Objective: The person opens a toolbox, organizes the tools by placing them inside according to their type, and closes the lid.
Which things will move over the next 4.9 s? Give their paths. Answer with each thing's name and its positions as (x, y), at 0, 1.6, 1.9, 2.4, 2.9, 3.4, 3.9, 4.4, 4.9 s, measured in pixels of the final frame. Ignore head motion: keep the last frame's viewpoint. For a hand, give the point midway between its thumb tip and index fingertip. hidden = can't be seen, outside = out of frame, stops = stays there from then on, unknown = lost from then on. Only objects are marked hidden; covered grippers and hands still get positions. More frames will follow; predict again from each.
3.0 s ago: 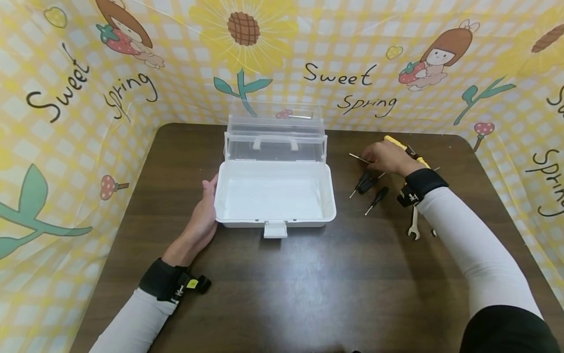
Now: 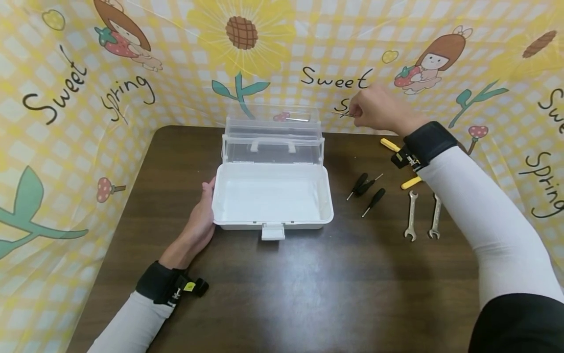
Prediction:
metal L-shaped hex key: (348, 112) (299, 115) (295, 119) stops
right hand: (346, 117) (300, 116) (293, 117) (293, 118) (293, 113) (324, 104) (345, 109) (352, 126) (356, 144)

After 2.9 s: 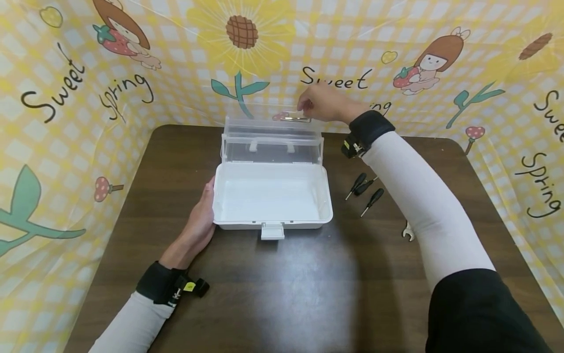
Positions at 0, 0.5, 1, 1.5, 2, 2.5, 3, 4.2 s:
right hand: (292, 112) (324, 104) (345, 109) (352, 126) (355, 144) (359, 155) (352, 173) (345, 184)

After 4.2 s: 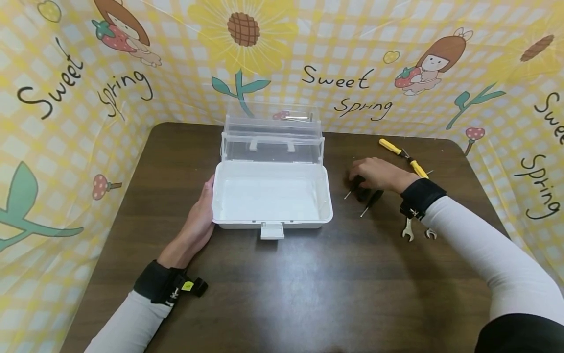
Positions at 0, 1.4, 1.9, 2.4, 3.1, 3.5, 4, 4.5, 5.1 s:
small black-handled screwdriver: (355, 185) (354, 177) hidden hidden (346, 127) (330, 119) (303, 113) (283, 116) (262, 125)

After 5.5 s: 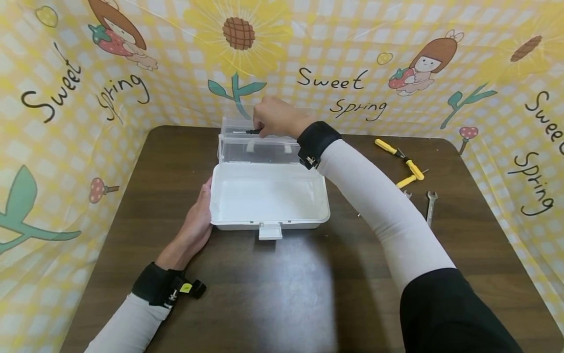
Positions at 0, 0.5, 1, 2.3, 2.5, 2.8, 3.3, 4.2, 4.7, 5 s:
right hand: (250, 136) (250, 135) (267, 118) (365, 177) (366, 185) (365, 195) (364, 199) (361, 202) stops

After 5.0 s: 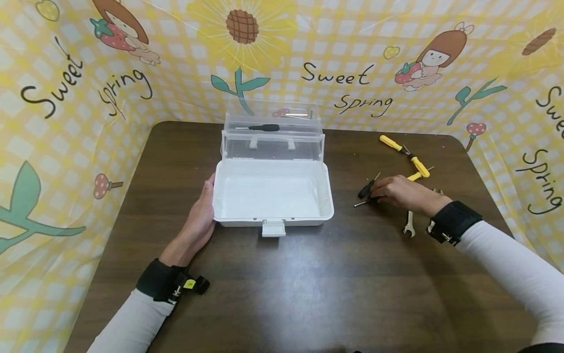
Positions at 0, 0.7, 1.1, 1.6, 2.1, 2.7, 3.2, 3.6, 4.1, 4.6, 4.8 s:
small black-handled screwdriver: (370, 200) (376, 184) (375, 162) (359, 133) (338, 110) (316, 107) (305, 114) (296, 122) (293, 127) stops
right hand: (365, 201) (374, 187) (372, 165) (356, 140) (335, 115) (316, 113) (303, 120) (295, 125) (292, 131) stops

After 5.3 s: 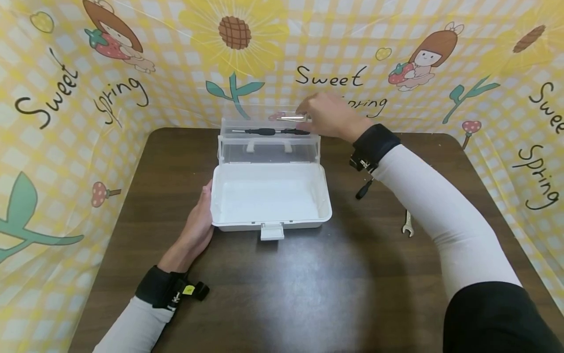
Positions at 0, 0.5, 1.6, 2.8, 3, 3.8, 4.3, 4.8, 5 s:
small black-handled screwdriver: (368, 185) (368, 185) hidden (363, 182) (364, 181) (367, 182) (369, 172) (371, 147) (368, 139)
right hand: (288, 122) (330, 115) (356, 178) (355, 185) (357, 185) (364, 186) (364, 178) (363, 151) (361, 144)

